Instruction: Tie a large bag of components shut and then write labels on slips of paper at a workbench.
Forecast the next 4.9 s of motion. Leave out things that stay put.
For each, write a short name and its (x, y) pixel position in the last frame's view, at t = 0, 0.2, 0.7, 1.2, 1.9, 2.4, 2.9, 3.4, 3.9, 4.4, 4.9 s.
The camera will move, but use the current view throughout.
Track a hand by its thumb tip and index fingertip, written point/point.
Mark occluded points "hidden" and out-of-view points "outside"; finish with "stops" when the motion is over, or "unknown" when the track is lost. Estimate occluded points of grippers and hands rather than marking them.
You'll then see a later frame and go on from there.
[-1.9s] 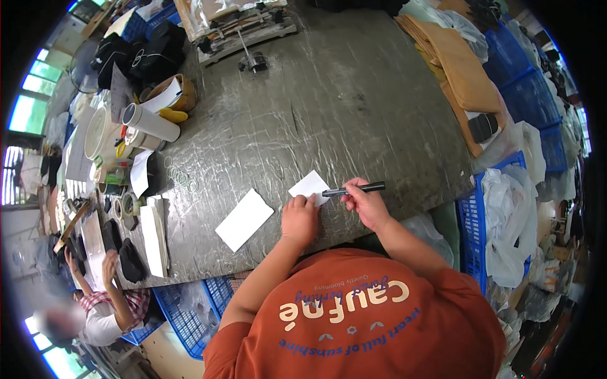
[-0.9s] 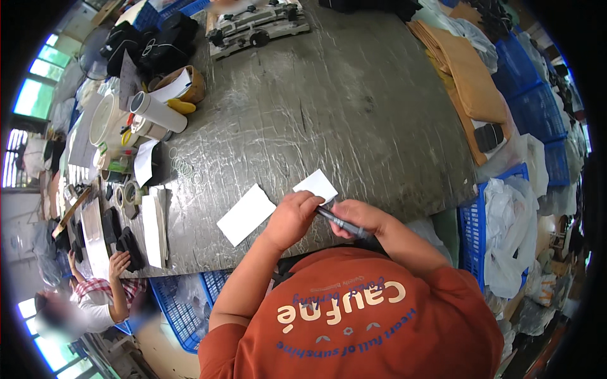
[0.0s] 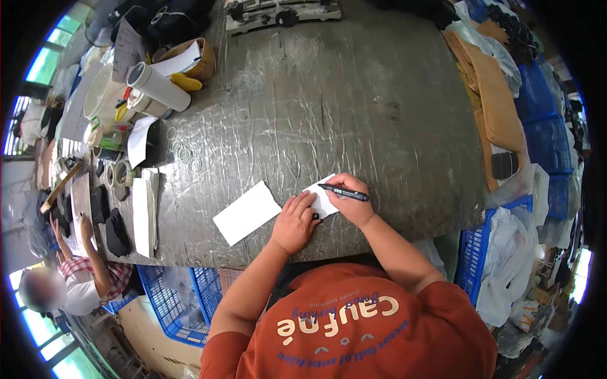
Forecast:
black marker pen: (345, 192) (342, 194) (341, 198) (346, 197) (348, 197) (349, 196) (345, 211) (345, 210) stops
black marker cap: (315, 216) (317, 218) (317, 218) (317, 217) (317, 217) (322, 233) stops
left hand: (315, 222)/(311, 213) (317, 224)/(313, 214) (317, 224)/(313, 215) (316, 223)/(313, 214) (316, 222)/(313, 214) (323, 240)/(320, 229) stops
right hand: (327, 192)/(332, 186) (327, 192)/(332, 189) (325, 196)/(331, 191) (330, 192)/(336, 190) (332, 194)/(337, 190) (333, 192)/(338, 186) (330, 210)/(333, 206) (330, 209)/(334, 207) (335, 208)/(339, 204) stops

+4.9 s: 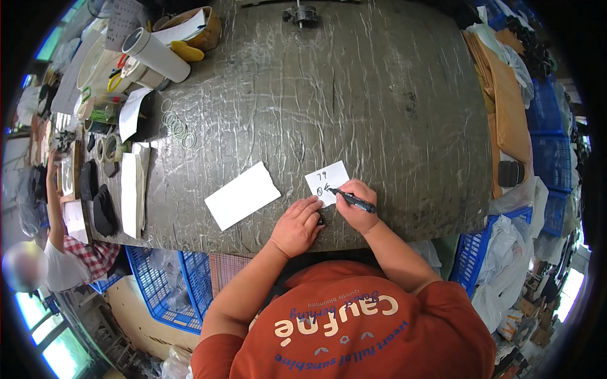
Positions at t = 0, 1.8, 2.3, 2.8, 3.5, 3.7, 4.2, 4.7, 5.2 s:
black marker pen: (353, 200) (358, 197) (366, 198) (393, 180) (324, 196) (320, 200) (334, 198) (323, 189) (323, 186)
black marker cap: (321, 222) hidden (321, 221) (256, 217) (267, 216) (278, 205) (263, 226) (293, 217) (291, 217)
small square white paper slip: (328, 183) hidden (330, 184) (359, 172) stops
long white paper slip: (242, 195) (242, 195) (242, 195) (243, 198) (288, 192) (295, 191) (285, 197) stops
right hand: (339, 197)/(344, 194) (346, 191)/(352, 188) (352, 193)/(358, 191) (381, 171)/(387, 168) (308, 197)/(314, 190) (308, 199)/(308, 190) (316, 196)/(317, 187) (308, 190)/(312, 184) (309, 185)/(313, 180)

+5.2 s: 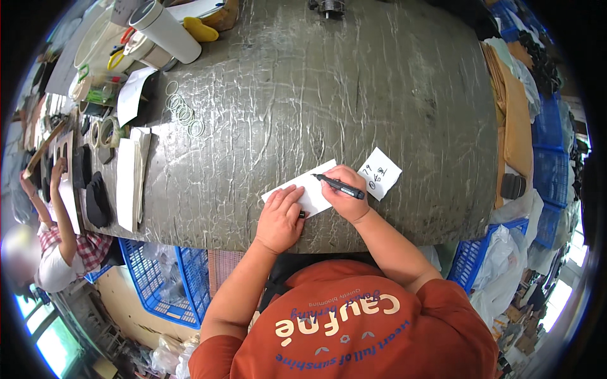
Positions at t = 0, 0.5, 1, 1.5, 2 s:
black marker pen: (340, 186) (345, 185) (343, 200) (343, 198) (351, 200)
right hand: (324, 184)/(330, 179) (329, 182)/(334, 177) (327, 197)/(332, 191) (327, 196)/(332, 194) (334, 196)/(339, 192)

